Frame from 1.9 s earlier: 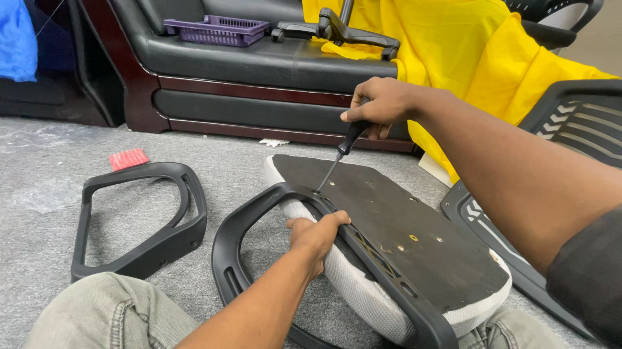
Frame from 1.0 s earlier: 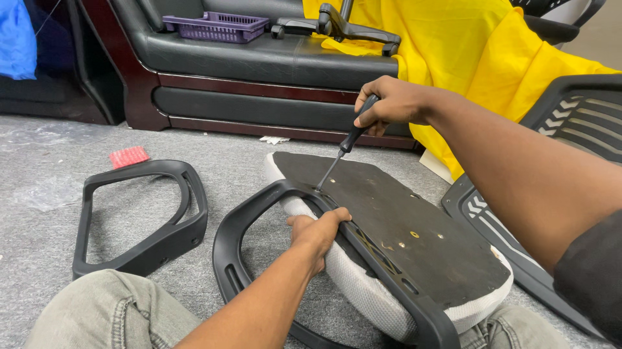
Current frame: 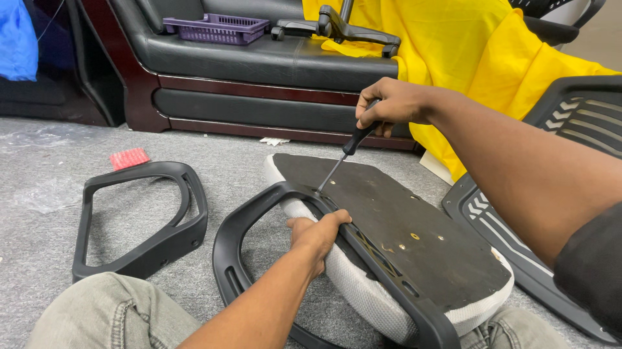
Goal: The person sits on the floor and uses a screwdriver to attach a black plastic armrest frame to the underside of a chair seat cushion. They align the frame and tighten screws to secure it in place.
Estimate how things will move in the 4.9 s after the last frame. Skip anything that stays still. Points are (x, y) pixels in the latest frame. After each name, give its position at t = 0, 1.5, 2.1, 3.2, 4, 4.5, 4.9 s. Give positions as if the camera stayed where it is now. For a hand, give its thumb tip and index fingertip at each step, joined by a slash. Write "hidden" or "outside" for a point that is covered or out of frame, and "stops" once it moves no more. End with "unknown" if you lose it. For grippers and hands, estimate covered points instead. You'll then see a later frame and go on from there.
right hand: (362, 125)/(365, 122) (345, 114)/(369, 121) (345, 115)/(357, 115) (354, 118)/(356, 111) (344, 117)/(346, 110) (348, 119)/(354, 115) (347, 115)/(362, 124)

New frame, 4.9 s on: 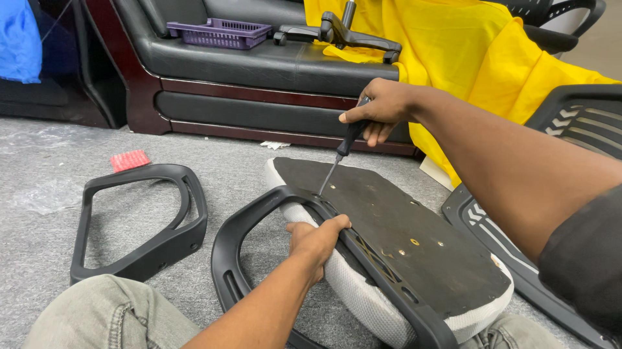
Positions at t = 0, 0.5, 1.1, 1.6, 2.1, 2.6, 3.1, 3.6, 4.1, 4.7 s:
right hand: (347, 119)/(362, 128) (340, 118)/(348, 117) (345, 120)/(348, 117) (339, 118)/(353, 119) (355, 124)/(374, 134) (348, 127)/(350, 118) (342, 127)/(346, 120) (356, 128)/(362, 126) (353, 124)/(355, 120) (352, 126)/(355, 120)

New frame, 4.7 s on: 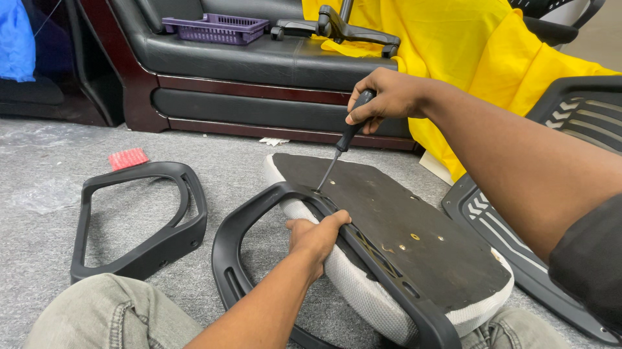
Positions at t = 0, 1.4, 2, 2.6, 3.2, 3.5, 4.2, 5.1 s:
black-handled screwdriver: (343, 144) (340, 142) (339, 142) (336, 136) (334, 136) (339, 141) (338, 139) (346, 140)
right hand: (351, 122)/(354, 116) (346, 116)/(354, 113) (340, 114)/(356, 117) (328, 112)/(340, 86) (337, 114)/(337, 83) (346, 118)/(359, 85) (342, 108)/(356, 110) (358, 113)/(362, 114)

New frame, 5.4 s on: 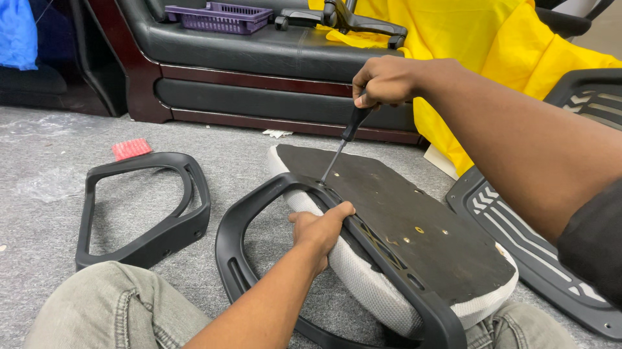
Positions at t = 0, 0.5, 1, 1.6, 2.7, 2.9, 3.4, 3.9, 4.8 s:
right hand: (361, 105)/(367, 106) (358, 105)/(365, 107) (355, 105)/(364, 106) (355, 105)/(361, 104) (365, 101)/(362, 94) (362, 104)/(357, 96) (354, 109)/(361, 107) (368, 107)/(353, 101) (338, 99)/(366, 106)

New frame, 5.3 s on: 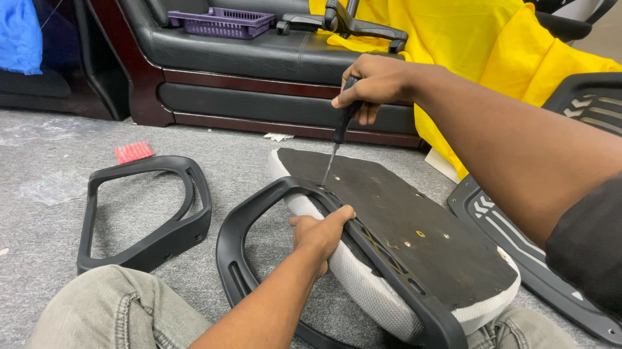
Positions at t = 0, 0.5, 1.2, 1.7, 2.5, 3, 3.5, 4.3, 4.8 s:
black-handled screwdriver: (339, 136) (330, 136) (341, 136) (344, 138) (345, 136) (355, 140) (350, 137) (347, 138) (368, 154)
right hand: (338, 103)/(349, 104) (320, 100)/(342, 103) (342, 104)/(348, 101) (347, 111)/(348, 106) (344, 100)/(362, 104) (358, 106)/(373, 113) (353, 108)/(362, 107) (348, 108)/(360, 108) (383, 137)/(394, 132)

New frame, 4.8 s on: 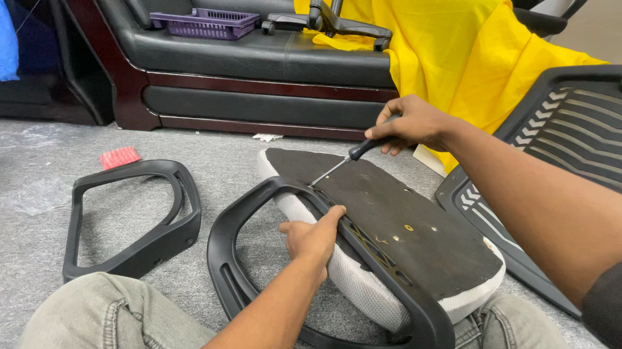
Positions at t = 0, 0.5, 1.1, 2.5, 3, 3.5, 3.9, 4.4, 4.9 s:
black-handled screwdriver: (356, 152) (374, 200) (381, 227) (383, 227) (376, 227) (408, 225) (455, 229) (530, 261) (574, 319)
black plastic armrest frame: (346, 231) (346, 226) (331, 215) (305, 206) (310, 205) (310, 204) (304, 208) stops
chair seat cushion with black underside: (387, 228) (380, 222) (372, 216) (361, 208) (362, 208) (361, 207) (363, 208) (351, 209) (338, 205)
left hand: (343, 214)/(282, 230) (376, 235)/(304, 248) (352, 229)/(309, 226) (311, 207)/(304, 214) (317, 205)/(307, 213) (323, 198)/(276, 169) (385, 200)/(356, 172) (470, 246)/(445, 217) (469, 277)/(451, 259)
right hand: (369, 135)/(381, 131) (384, 214)/(380, 211) (388, 240)/(387, 248) (388, 240)/(386, 250) (381, 240)/(381, 251) (408, 239)/(409, 242) (451, 239)/(452, 247) (510, 269)/(511, 276) (552, 327)/(552, 327)

